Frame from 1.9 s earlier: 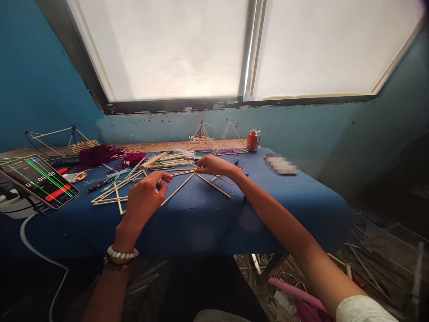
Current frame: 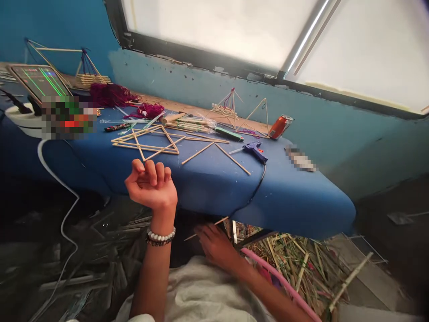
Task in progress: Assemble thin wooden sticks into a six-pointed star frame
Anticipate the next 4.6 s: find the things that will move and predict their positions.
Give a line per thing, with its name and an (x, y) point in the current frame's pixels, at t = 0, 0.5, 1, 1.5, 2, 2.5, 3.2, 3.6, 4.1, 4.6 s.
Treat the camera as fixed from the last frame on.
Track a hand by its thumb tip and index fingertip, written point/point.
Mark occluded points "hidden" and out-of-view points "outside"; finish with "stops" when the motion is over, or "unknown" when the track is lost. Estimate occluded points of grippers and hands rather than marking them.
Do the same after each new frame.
single thin wooden stick: (206, 228) (210, 251) (212, 250) (213, 236) (281, 233) (317, 239) (295, 240) (287, 245) (277, 247) (279, 253)
left hand: (141, 165)/(144, 175) (146, 169)/(147, 182) (155, 178)/(153, 189) (156, 176)/(151, 184) (168, 167)/(171, 184) (184, 171)/(187, 185) (216, 191)/(215, 207) (264, 241)/(250, 224) (256, 218)/(248, 241) (252, 217)/(235, 232)
right hand: (204, 243)/(193, 234) (208, 253)/(197, 248) (195, 226)/(195, 213) (200, 216)/(194, 218) (259, 206)/(259, 212) (307, 208)/(299, 210) (280, 210)/(281, 205) (258, 221)/(271, 251) (254, 218)/(269, 253) (249, 210)/(276, 250)

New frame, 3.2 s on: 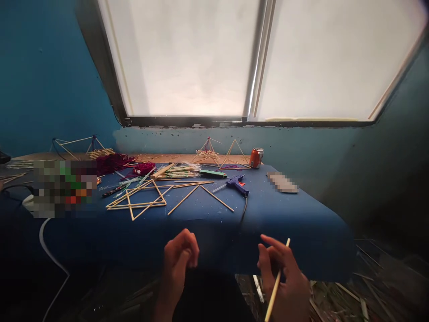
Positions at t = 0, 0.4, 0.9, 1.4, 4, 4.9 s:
single thin wooden stick: (278, 280) (265, 288) (250, 293) (243, 299) hidden (254, 221)
left hand: (193, 239)/(197, 257) (240, 287)/(234, 270) (224, 262)/(226, 292) (219, 262)/(211, 283) (223, 289)/(218, 297) (184, 222)/(184, 224)
right hand: (258, 247)/(258, 241) (234, 265)/(251, 299) (228, 262)/(243, 302) (217, 255)/(242, 296) unknown

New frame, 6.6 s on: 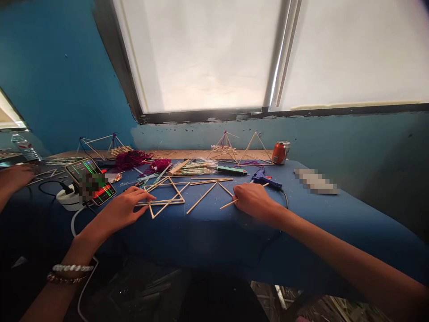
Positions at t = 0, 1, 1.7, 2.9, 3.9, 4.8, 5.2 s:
star-shaped wooden stick frame: (160, 195) (167, 202) (164, 206) (166, 204) (168, 205) (177, 208) (176, 209)
V-shaped joined stick pair: (217, 190) (214, 197) (216, 198) (214, 197) (208, 203) (219, 201) (220, 205)
single thin wooden stick: (241, 198) (214, 199) (220, 201) (223, 199) (220, 196) (217, 196) (215, 192)
left hand: (150, 205)/(154, 202) (165, 214)/(166, 210) (143, 192)/(144, 190) (161, 224)/(166, 214) (165, 218)/(170, 212) (180, 243)/(179, 215) (164, 220)/(171, 211)
right hand: (237, 199)/(239, 203) (207, 198)/(207, 198) (209, 200)/(208, 200) (224, 201)/(215, 190) (211, 201)/(206, 188) (220, 202)/(215, 189) (220, 204)/(215, 190)

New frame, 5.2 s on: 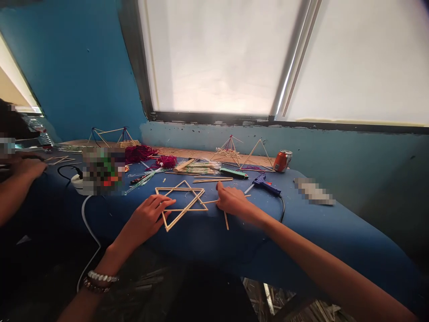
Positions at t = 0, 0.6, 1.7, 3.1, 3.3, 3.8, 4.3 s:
star-shaped wooden stick frame: (180, 201) (206, 202) (204, 207) (209, 208) (210, 203) (210, 199) (210, 198)
V-shaped joined stick pair: (221, 202) (223, 195) (198, 197) (206, 188) stops
single thin wooden stick: (217, 190) (215, 182) (196, 186) (238, 203) (238, 201) (233, 193) (232, 192)
left hand: (168, 210)/(175, 202) (208, 208)/(211, 209) (191, 211)/(192, 208) (202, 187)/(203, 186) (200, 185)/(203, 186) (197, 189)/(204, 187) (197, 189)/(207, 185)
right hand: (220, 201)/(216, 188) (218, 183)/(214, 181) (197, 191)/(195, 192) (229, 193)/(224, 193) (227, 191)/(223, 192) (225, 188)/(218, 186) (224, 188)/(218, 188)

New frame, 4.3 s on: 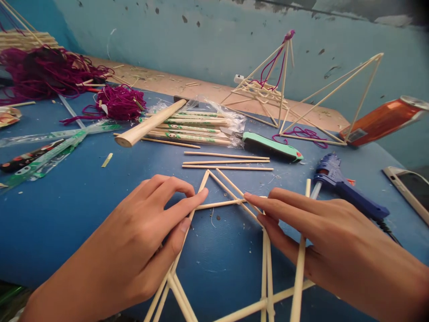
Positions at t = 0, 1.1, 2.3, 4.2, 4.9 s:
star-shaped wooden stick frame: (227, 259) (225, 263) (225, 263) (214, 254) (227, 265)
V-shaped joined stick pair: (212, 199) (214, 199) (213, 198) (215, 195) (219, 205)
single thin wooden stick: (302, 250) (310, 260) (288, 252) (273, 241) (303, 245)
left hand: (184, 219)/(214, 198) (190, 220)/(212, 195) (197, 220)/(214, 194) unknown
right hand: (265, 216)/(242, 203) (270, 221)/(249, 216) (261, 215)/(249, 217) (259, 217)/(243, 207) (267, 213)/(246, 200)

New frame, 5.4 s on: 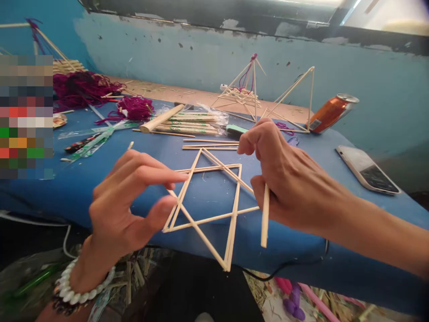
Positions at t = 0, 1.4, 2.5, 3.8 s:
single thin wooden stick: (266, 199) (203, 205) (203, 224) (203, 225)
left hand: (174, 193)/(188, 178) (148, 226)/(149, 226) (151, 243)/(161, 231) (168, 234)/(172, 228)
right hand: (261, 173)/(235, 156) (235, 201)/(227, 201) (250, 217)/(244, 216) (215, 229)/(217, 228)

